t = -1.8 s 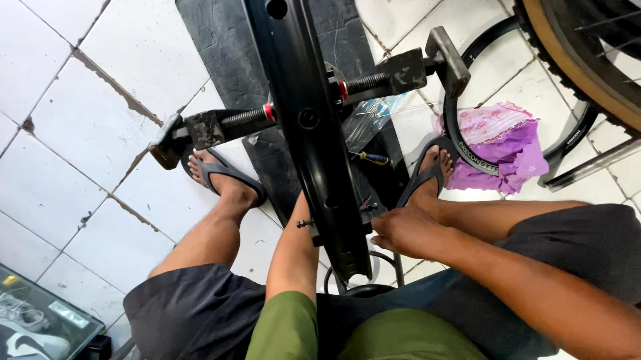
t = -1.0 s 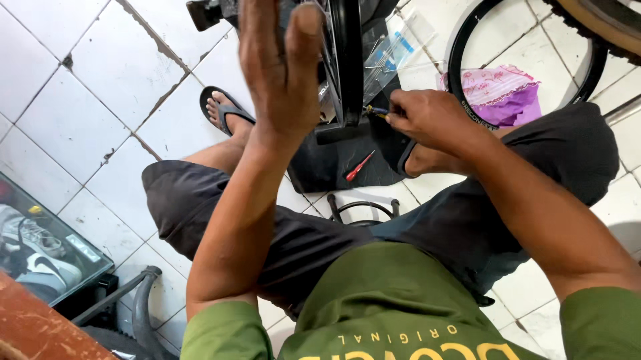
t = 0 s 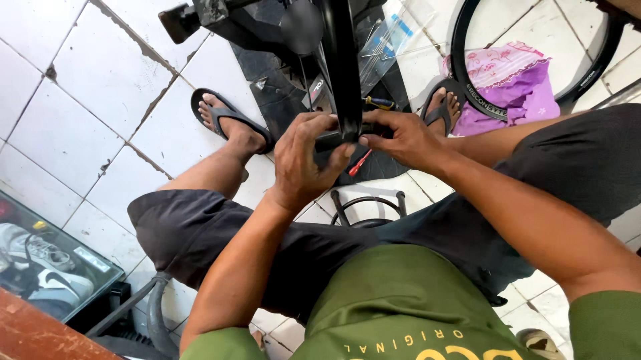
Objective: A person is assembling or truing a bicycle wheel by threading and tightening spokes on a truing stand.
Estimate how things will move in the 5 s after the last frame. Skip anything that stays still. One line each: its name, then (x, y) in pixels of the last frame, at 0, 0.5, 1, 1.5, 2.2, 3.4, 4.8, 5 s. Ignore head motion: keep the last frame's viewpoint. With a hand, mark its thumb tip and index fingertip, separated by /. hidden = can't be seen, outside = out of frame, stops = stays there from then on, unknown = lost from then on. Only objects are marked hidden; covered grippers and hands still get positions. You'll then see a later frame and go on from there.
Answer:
black spoked bicycle wheel: (335, 20) (332, 19) (333, 16) (320, 9) outside outside outside outside
left hand: (353, 146)/(336, 118) (353, 138)/(336, 116) (351, 138)/(338, 120) (350, 137)/(336, 124) (356, 141)/(338, 121) (343, 150)/(319, 134) (346, 139)/(332, 135) (333, 121)/(303, 94)

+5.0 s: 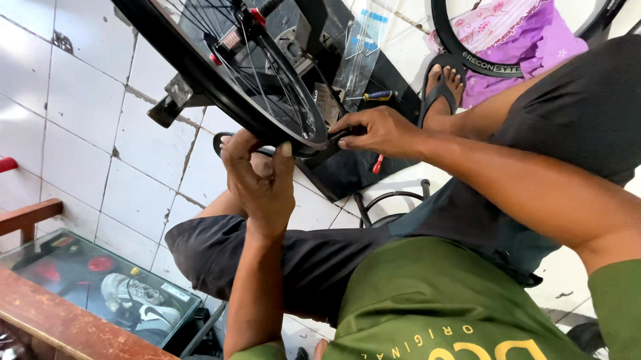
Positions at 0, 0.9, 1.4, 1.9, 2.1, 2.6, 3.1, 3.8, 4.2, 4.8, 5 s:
black spoked bicycle wheel: (232, 38) (227, 35) (225, 44) (220, 45) (225, 42) (225, 40) (229, 42) stops
small red spoke wrench: hidden hidden (316, 112) (307, 110) (302, 111) (302, 108) (301, 109) (303, 116) (298, 111) stops
left hand: (285, 147)/(252, 133) (114, 23)/(128, 13) (290, 110)/(299, 103) (292, 121)/(308, 127) (295, 114)/(309, 116) (305, 114)/(302, 106) (301, 118)/(291, 102) (293, 114)/(297, 126) (299, 108)/(289, 113) (298, 114)/(289, 100) (301, 113)/(303, 101)
right hand: (340, 145)/(330, 132) (335, 145)/(327, 134) (330, 109)/(314, 108) (314, 107)/(300, 99) (309, 105)/(295, 96) (308, 103)/(298, 93) (306, 106)/(298, 95) (309, 111)/(299, 106) (303, 108)/(296, 107) (305, 105)/(307, 109) (302, 110)/(305, 112)

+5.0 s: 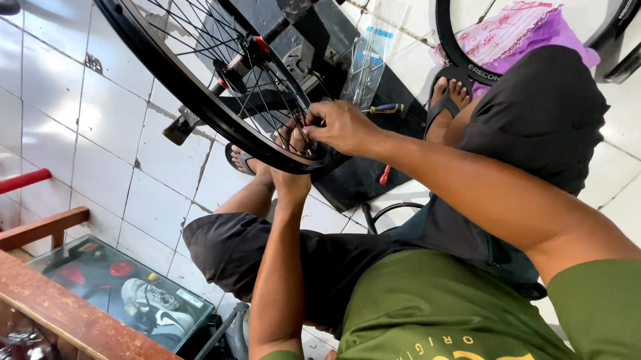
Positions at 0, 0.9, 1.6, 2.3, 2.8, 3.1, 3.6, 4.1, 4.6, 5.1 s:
small red spoke wrench: (304, 125) (299, 126) (298, 127) (301, 119) (310, 119) (304, 120) (305, 140) (307, 138) stops
left hand: (303, 128)/(305, 117) (296, 128)/(286, 115) (290, 125)/(289, 111) (289, 125)/(284, 111) (301, 109)/(298, 118) (299, 119)/(298, 124) (328, 164)/(309, 154) (319, 161)/(315, 157) (317, 166)/(312, 157) (326, 160)/(321, 149)
right hand: (304, 125)/(308, 127) (296, 136)/(300, 129) (293, 139)/(295, 118) (301, 114)/(301, 109) (306, 124)/(309, 113) (300, 126)/(303, 114) (304, 131)/(294, 123) (293, 131)/(302, 119) (298, 129)/(295, 120) (299, 127)/(297, 131)

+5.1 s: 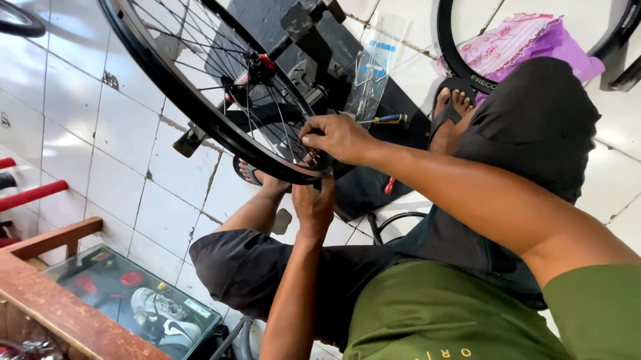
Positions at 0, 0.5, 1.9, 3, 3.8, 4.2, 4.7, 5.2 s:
small red spoke wrench: (309, 146) hidden hidden hidden (307, 148) (303, 151) (305, 151) (314, 130)
left hand: (327, 170)/(323, 159) (307, 185)/(297, 168) (281, 144)/(278, 148) (332, 199)/(340, 203) (322, 178)/(317, 163) (323, 182)/(311, 168) (321, 179)/(312, 167) (302, 162)/(311, 160)
right hand: (301, 138)/(299, 142) (311, 145)/(316, 146) (332, 151)/(338, 151) (349, 209)/(345, 204) (311, 140)/(307, 138) (304, 144)/(306, 142) (299, 142)/(296, 137) (303, 138)/(311, 128)

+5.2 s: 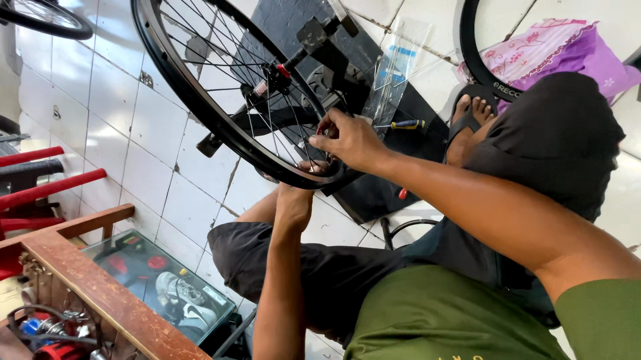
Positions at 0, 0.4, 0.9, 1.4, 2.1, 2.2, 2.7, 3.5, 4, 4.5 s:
black spoked bicycle wheel: (256, 86) (256, 84) (258, 86) (259, 86) (257, 83) (256, 84) (257, 84) (257, 85) (259, 82) (275, 70)
small red spoke wrench: (324, 132) (328, 133) (331, 128) (325, 138) (320, 141) (322, 142) (315, 151) (324, 152) (325, 140) hidden
left hand: (310, 162)/(320, 160) (326, 157)/(324, 164) (311, 137)/(312, 129) (306, 138)/(303, 138) (311, 138)/(314, 134) (313, 139)/(315, 134) (309, 150)/(310, 156) (317, 140)/(317, 152) (289, 136)/(296, 130) (302, 127)/(299, 113)
right hand: (313, 139)/(322, 130) (317, 139)/(324, 131) (324, 132)/(330, 127) (320, 144)/(322, 133) (319, 150)/(319, 136) (319, 149)/(319, 136) (319, 148)/(321, 147) (322, 146)/(327, 151) (320, 134)/(326, 138) (346, 119)/(352, 105)

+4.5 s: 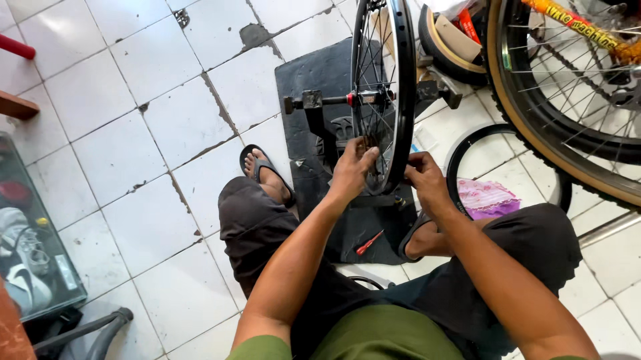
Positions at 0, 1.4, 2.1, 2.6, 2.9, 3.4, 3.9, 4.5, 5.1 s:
black spoked bicycle wheel: (381, 97) (385, 95) (387, 96) (387, 96) (391, 93) (393, 93) (390, 94) stops
left hand: (376, 147)/(364, 137) (375, 147)/(370, 144) (377, 144)/(368, 134) (371, 148)/(374, 152) (372, 151)/(374, 151) (375, 157)/(375, 152) (370, 156)/(375, 156) (378, 152)/(388, 160) (381, 149)/(378, 156)
right hand: (398, 164)/(405, 157) (420, 198)/(417, 193) (421, 185)/(416, 173) (400, 166)/(404, 167) (388, 160)/(393, 163) (378, 154)/(383, 157) (384, 159)/(388, 166) (382, 162)/(384, 167) (385, 164)/(384, 169)

